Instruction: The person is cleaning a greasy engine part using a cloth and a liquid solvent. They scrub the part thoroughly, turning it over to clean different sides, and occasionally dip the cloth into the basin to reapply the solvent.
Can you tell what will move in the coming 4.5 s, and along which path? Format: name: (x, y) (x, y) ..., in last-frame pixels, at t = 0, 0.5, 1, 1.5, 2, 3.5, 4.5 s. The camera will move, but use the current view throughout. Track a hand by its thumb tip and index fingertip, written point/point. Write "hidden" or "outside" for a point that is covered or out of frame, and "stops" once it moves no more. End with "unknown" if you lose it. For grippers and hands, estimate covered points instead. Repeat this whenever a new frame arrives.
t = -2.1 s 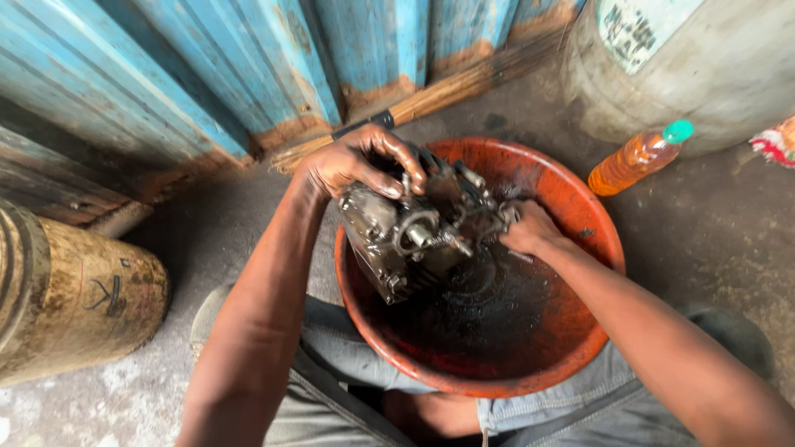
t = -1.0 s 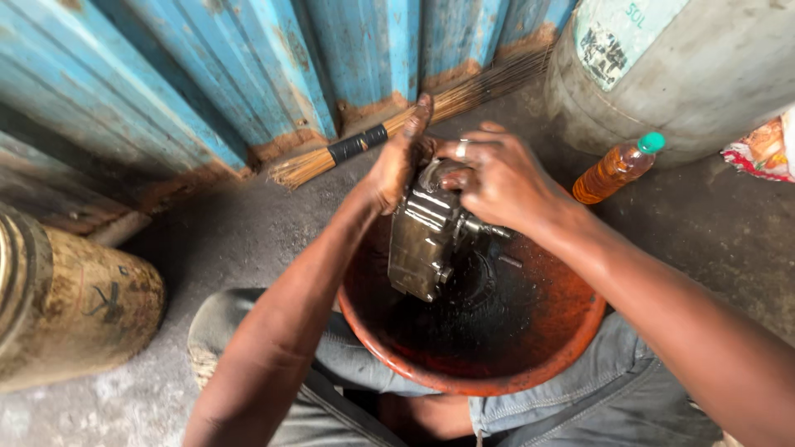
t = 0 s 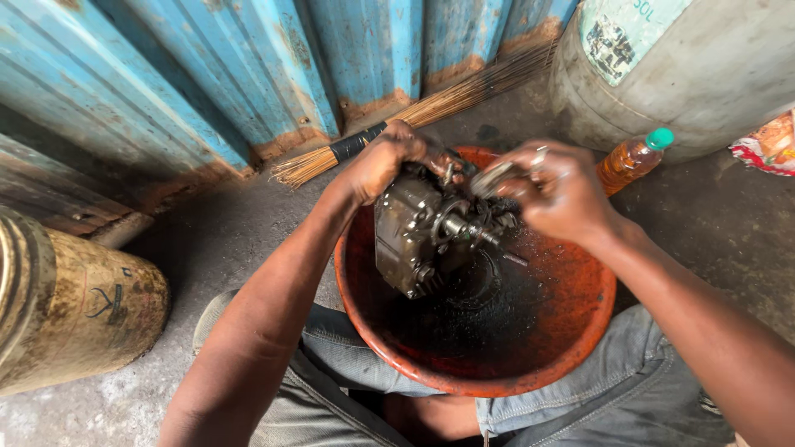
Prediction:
greasy metal engine part: (435, 230) (445, 210) (437, 217) (438, 233) stops
small scrubbing brush: (499, 178) (515, 202) (507, 201) (499, 182) (484, 144) (434, 164) (417, 173)
left hand: (428, 147)/(437, 153) (429, 156)/(431, 139) (421, 196)/(421, 170) (392, 207)/(373, 194) (426, 220)/(426, 148) (439, 221)/(438, 160) (433, 216)/(422, 164)
right hand: (508, 185)/(495, 174) (511, 220)/(506, 211) (503, 209)/(505, 200) (485, 214)/(480, 216) (487, 165)/(481, 150) (482, 171)/(444, 169) (470, 176)/(431, 165)

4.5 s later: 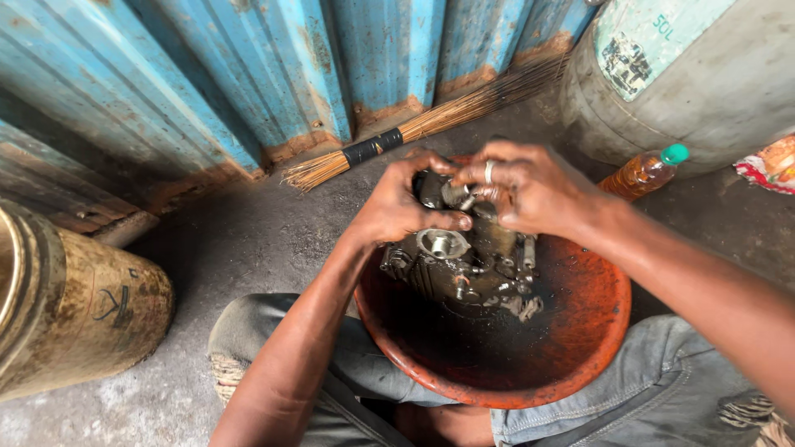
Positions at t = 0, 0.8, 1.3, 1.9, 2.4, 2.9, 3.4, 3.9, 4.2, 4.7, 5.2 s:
greasy metal engine part: (466, 246) (469, 248) (470, 250) (471, 255) (451, 265) (465, 275) (487, 268) (485, 259) (500, 258) (495, 258) (486, 259)
small scrubbing brush: (472, 189) (460, 161) (465, 161) (456, 172) (521, 213) (541, 247) (541, 247) (541, 247) hidden hidden hidden
flat metal scraper blade: hidden hidden hidden hidden hidden hidden hidden (507, 214) (544, 181) (551, 184) (536, 172)
left hand: (466, 229)/(455, 177) (466, 239)/(441, 156) (481, 236)/(457, 158) (479, 242)/(467, 178) (414, 257)/(432, 194) (428, 276)/(453, 217) (455, 266)/(480, 201) (457, 254)/(469, 190) (481, 254)/(494, 192) (480, 254)/(493, 191) (478, 258)/(488, 178)
right hand: (502, 190)/(464, 178) (457, 166)/(462, 138) (449, 178)/(467, 152) (446, 186)/(452, 153) (525, 223)/(520, 211) (468, 269)/(458, 255) (509, 245)/(501, 240) (521, 228)/(515, 208) (541, 189)/(542, 178) (533, 149)/(517, 145) (525, 193)/(522, 175)

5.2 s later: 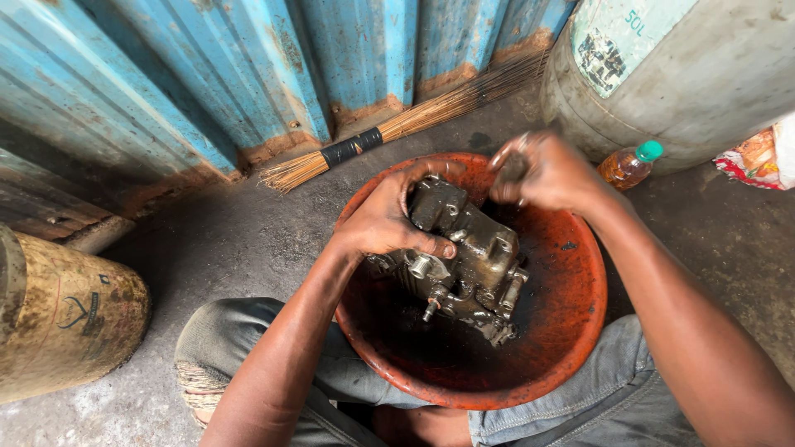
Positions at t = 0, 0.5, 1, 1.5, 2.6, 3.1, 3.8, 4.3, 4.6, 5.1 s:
greasy metal engine part: (457, 257) (462, 255) (464, 255) (462, 255) (467, 261) (464, 261) (471, 268) (471, 270) (471, 263) (479, 270)
flat metal scraper blade: (512, 168) (486, 130) (476, 159) (480, 146) (482, 158) (478, 166) (484, 175) (482, 179) (505, 163) (492, 182)
left hand: (448, 256)/(458, 174) (458, 255)/(464, 189) (459, 253)/(464, 192) (459, 255)/(462, 198) (465, 261)/(472, 202) (464, 256)/(472, 193) (464, 263)/(473, 192) (466, 258)/(477, 191) (467, 254)/(471, 186) (481, 261)/(487, 196)
right hand: (501, 189)/(498, 172) (492, 104)/(474, 86) (508, 60)/(505, 101) (506, 63)/(485, 84) (502, 70)/(483, 90) (509, 66)/(507, 101) (534, 70)/(509, 111) (536, 81)/(509, 109) (523, 88)/(520, 113) (527, 81)/(509, 118)

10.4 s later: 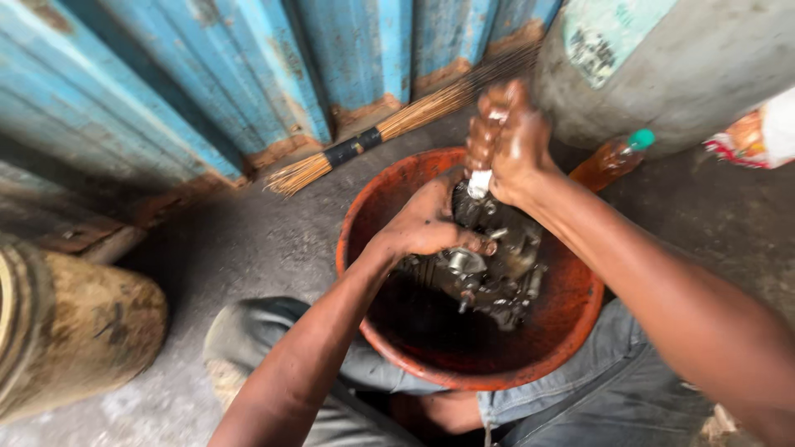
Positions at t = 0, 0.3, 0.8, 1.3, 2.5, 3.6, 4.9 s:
flat metal scraper blade: (481, 179) (484, 185) (490, 171) (493, 151) (472, 199) (489, 179) (491, 184)
left hand: (487, 250)/(485, 179) (490, 252)/(486, 182) (487, 244)/(483, 180) (484, 238)/(481, 184) (481, 240)/(473, 172) (477, 232)/(461, 181) (493, 243)/(476, 175)
right hand: (530, 79)/(504, 105) (524, 66)/(505, 106) (524, 76)/(512, 110) (522, 78)/(505, 112) (541, 78)/(512, 112) (509, 86)/(502, 113) (534, 72)/(512, 109)

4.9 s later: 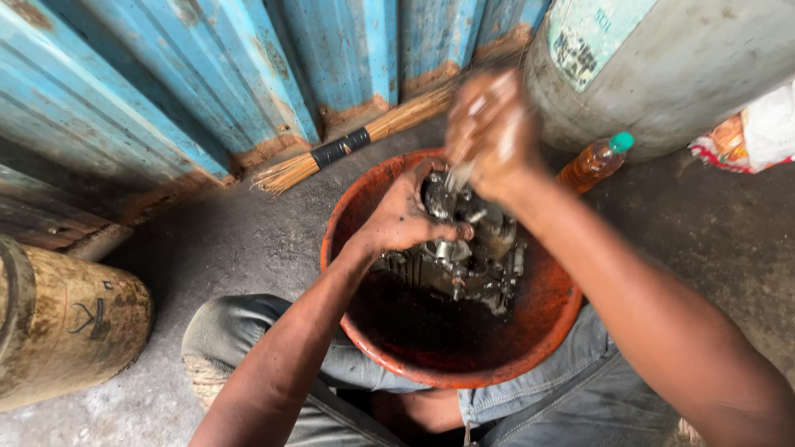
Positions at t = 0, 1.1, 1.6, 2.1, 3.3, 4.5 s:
greasy metal engine part: (462, 246) (458, 242) (456, 240) (454, 248) (449, 243) (442, 239)
flat metal scraper blade: (458, 176) (454, 147) (445, 155) (437, 188) (459, 187) (439, 175)
left hand: (464, 236)/(449, 169) (456, 232)/(451, 177) (451, 232)/(447, 180) (452, 240)/(449, 186) (416, 134)/(407, 188) (406, 131)/(411, 165)
right hand: (498, 65)/(476, 102) (507, 21)/(489, 61) (461, 77)/(441, 104) (444, 88)/(429, 122) (513, 94)/(501, 128) (449, 119)/(458, 150)

